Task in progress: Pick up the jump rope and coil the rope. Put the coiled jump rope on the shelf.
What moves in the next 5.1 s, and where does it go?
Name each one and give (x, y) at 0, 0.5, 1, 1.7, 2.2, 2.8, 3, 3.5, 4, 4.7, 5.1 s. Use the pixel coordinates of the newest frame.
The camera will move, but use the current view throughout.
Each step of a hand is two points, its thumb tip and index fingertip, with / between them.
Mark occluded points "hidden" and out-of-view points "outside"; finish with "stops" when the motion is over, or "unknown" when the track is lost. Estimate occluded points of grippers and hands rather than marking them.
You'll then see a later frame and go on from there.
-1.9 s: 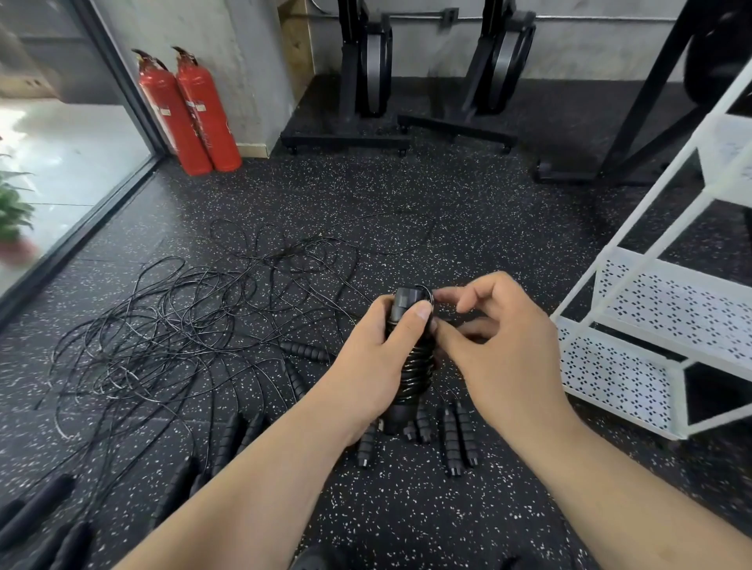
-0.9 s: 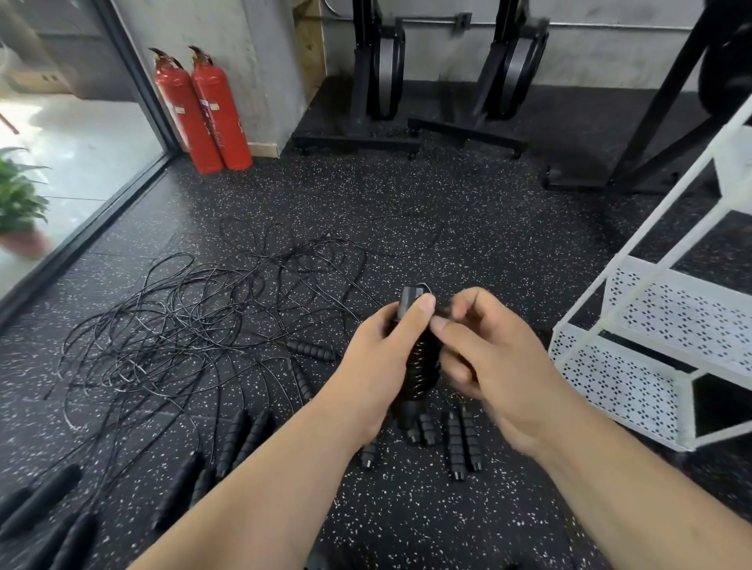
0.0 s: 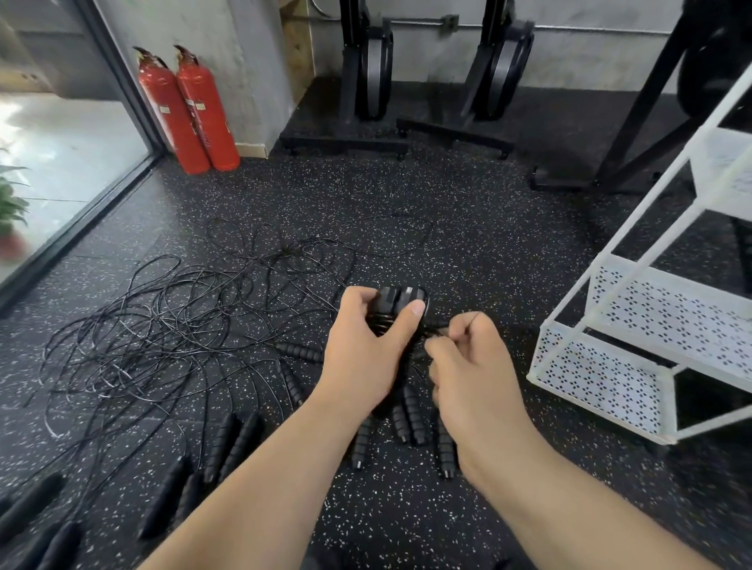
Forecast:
black jump rope with foam handles: (401, 335) (477, 342) (698, 390) outside hidden outside outside hidden hidden hidden hidden
left hand: (421, 301)/(392, 297) (456, 291)/(473, 293) (697, 307)/(684, 299) unknown
right hand: (435, 344)/(445, 340) (515, 283)/(474, 297) outside/(718, 345) unknown

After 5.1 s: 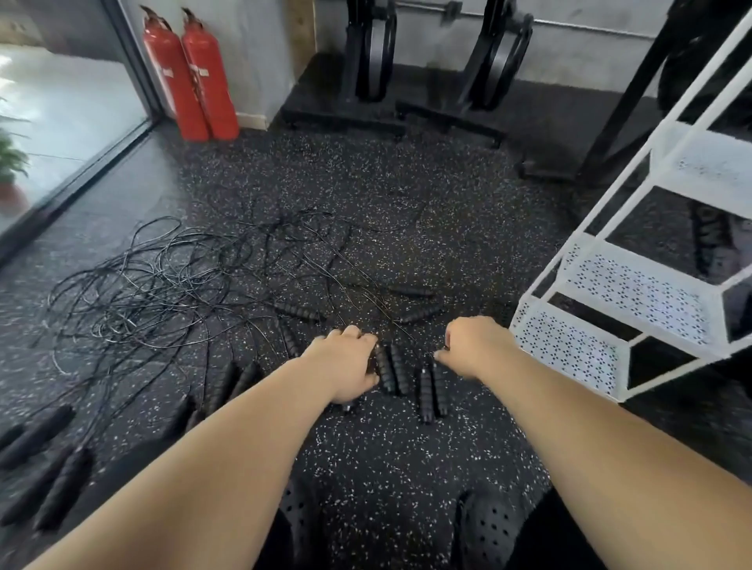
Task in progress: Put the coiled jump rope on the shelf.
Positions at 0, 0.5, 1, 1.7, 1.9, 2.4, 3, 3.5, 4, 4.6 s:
black jump rope with foam handles: (412, 304) (412, 304) (412, 304) (412, 304) (412, 303) (405, 301) (414, 289) (465, 297) (465, 337) (414, 320)
left hand: (376, 375)/(371, 333) (389, 371)/(380, 351) (395, 388)/(387, 371) (389, 361)/(384, 345) (376, 356)/(368, 344) (374, 349)/(368, 337) (380, 339)/(374, 334) (417, 257)/(407, 270) (470, 296)/(471, 309) (421, 297)/(435, 288)
right hand: (433, 350)/(452, 345) (423, 377)/(435, 367) (418, 397)/(449, 367) (418, 333)/(405, 302) (416, 326)/(412, 312) (396, 308)/(401, 293) (402, 286)/(419, 279) (436, 248)/(455, 263) (471, 280)/(482, 304) (449, 290)/(443, 274)

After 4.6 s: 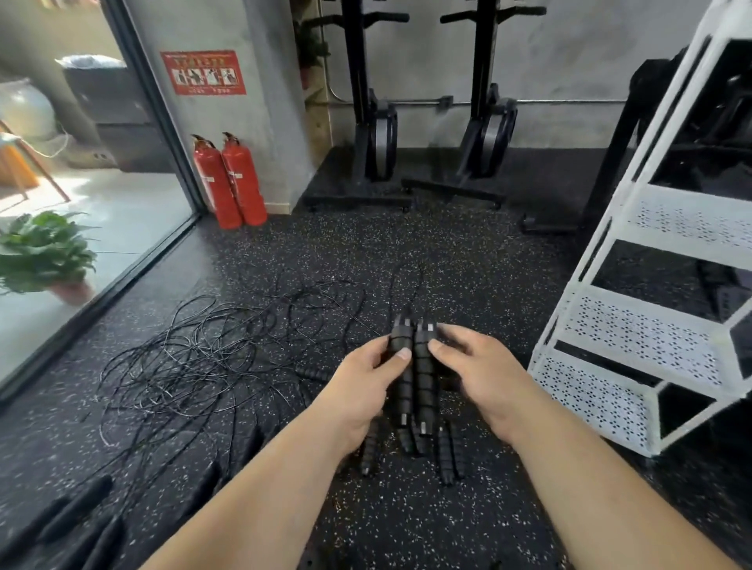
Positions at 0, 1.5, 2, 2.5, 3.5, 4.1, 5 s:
black jump rope with foam handles: (414, 374) (431, 347) (433, 382) (429, 376) (389, 330) (390, 343) (387, 345)
left hand: (406, 350)/(419, 342) (449, 375)/(434, 329) (423, 399)/(426, 362) (423, 386)/(418, 349) (395, 354)/(401, 343) (405, 357)/(393, 350) (413, 326)/(422, 324)
right hand: (429, 342)/(423, 329) (438, 342)/(450, 326) (449, 393)/(427, 350) (447, 379)/(426, 344) (480, 309)/(481, 326) (493, 296)/(476, 305) (434, 347)/(441, 368)

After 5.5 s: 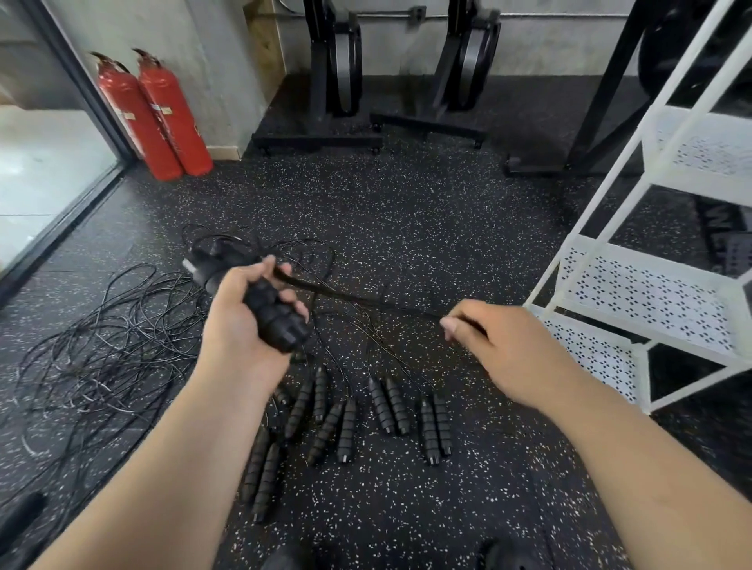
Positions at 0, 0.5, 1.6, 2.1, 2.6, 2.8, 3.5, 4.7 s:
black jump rope with foam handles: (253, 296) (361, 341) (264, 293) (290, 302) (270, 296) (228, 299) (374, 354) (335, 328)
left hand: (280, 269)/(285, 260) (396, 323)/(411, 309) (294, 268)/(305, 253) (321, 279)/(333, 264) (294, 271)/(312, 257) (247, 270)/(259, 261) (374, 366)/(373, 329) (340, 297)/(359, 302)
right hand: (445, 321)/(447, 339) (425, 324)/(433, 347) (441, 312)/(442, 335) (427, 324)/(428, 341) (429, 330)/(439, 348) (449, 314)/(461, 342) (418, 353)/(395, 308) (361, 352)/(369, 317)

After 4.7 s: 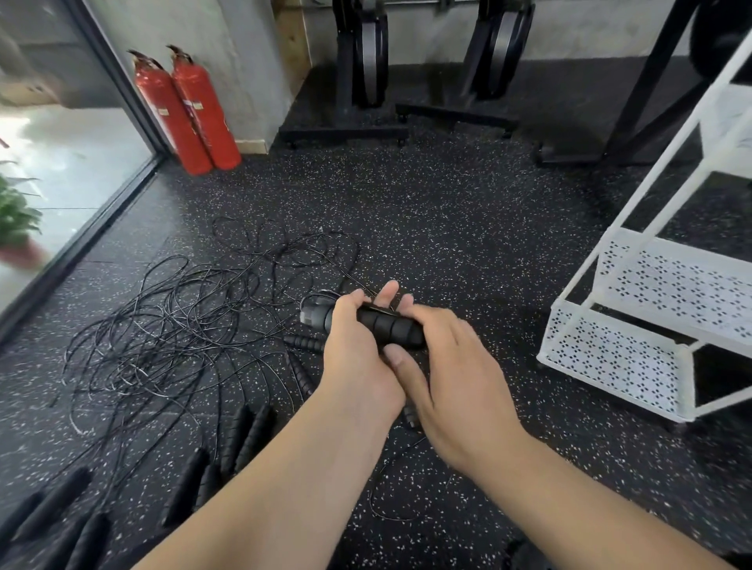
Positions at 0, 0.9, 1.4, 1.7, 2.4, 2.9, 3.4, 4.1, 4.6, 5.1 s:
black jump rope with foam handles: (367, 321) (447, 366) (435, 363) (431, 358) (352, 322) (414, 393) (468, 388) (365, 330) (439, 404) (477, 415)
left hand: (371, 289)/(392, 295) (453, 389)/(432, 348) (441, 388)/(411, 341) (442, 384)/(418, 340) (362, 341)/(338, 321) (408, 417)/(401, 377) (480, 427)/(454, 384) (378, 354)/(348, 335) (424, 422)/(422, 381) (462, 437)/(456, 396)
right hand: (395, 346)/(401, 311) (459, 312)/(454, 353) (445, 307)/(428, 351) (451, 303)/(425, 346) (435, 354)/(424, 335) (438, 352)/(444, 352) (472, 327)/(501, 366) (425, 361)/(439, 368) (446, 369)/(455, 367) (477, 364)/(480, 366)

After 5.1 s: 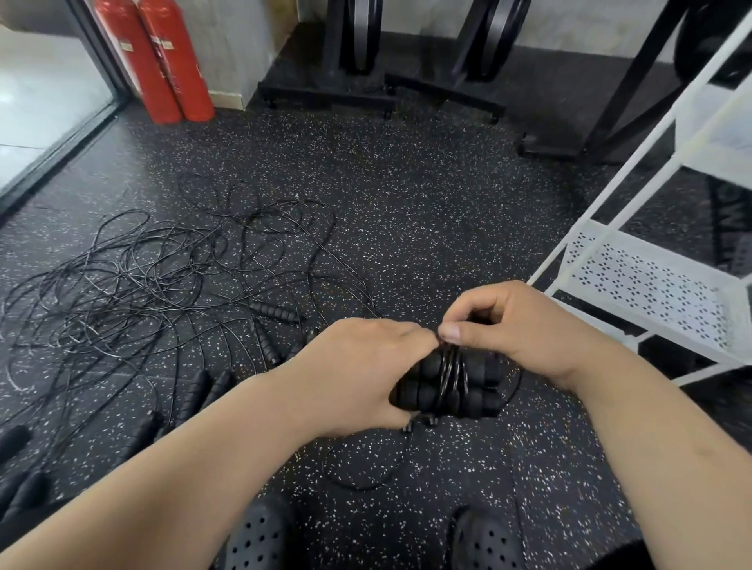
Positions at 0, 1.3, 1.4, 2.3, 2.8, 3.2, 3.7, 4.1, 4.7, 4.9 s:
black jump rope with foam handles: (437, 382) (414, 382) (422, 391) (366, 291) (390, 364) (426, 397) (421, 291) (363, 295) (432, 384) (449, 362)
left hand: (421, 403)/(418, 363) (391, 398)/(400, 369) (403, 407)/(410, 376) (384, 317)/(347, 279) (380, 399)/(393, 349) (403, 425)/(427, 373) (413, 330)/(401, 291) (384, 316)/(351, 285) (418, 408)/(435, 353) (421, 385)/(437, 331)
right hand: (441, 332)/(444, 335) (415, 354)/(430, 344) (424, 355)/(438, 346) (408, 323)/(412, 326) (409, 357)/(427, 350) (430, 372)/(440, 361) (438, 313)/(440, 340) (401, 335)/(394, 330) (437, 343)/(449, 341) (456, 313)/(456, 323)

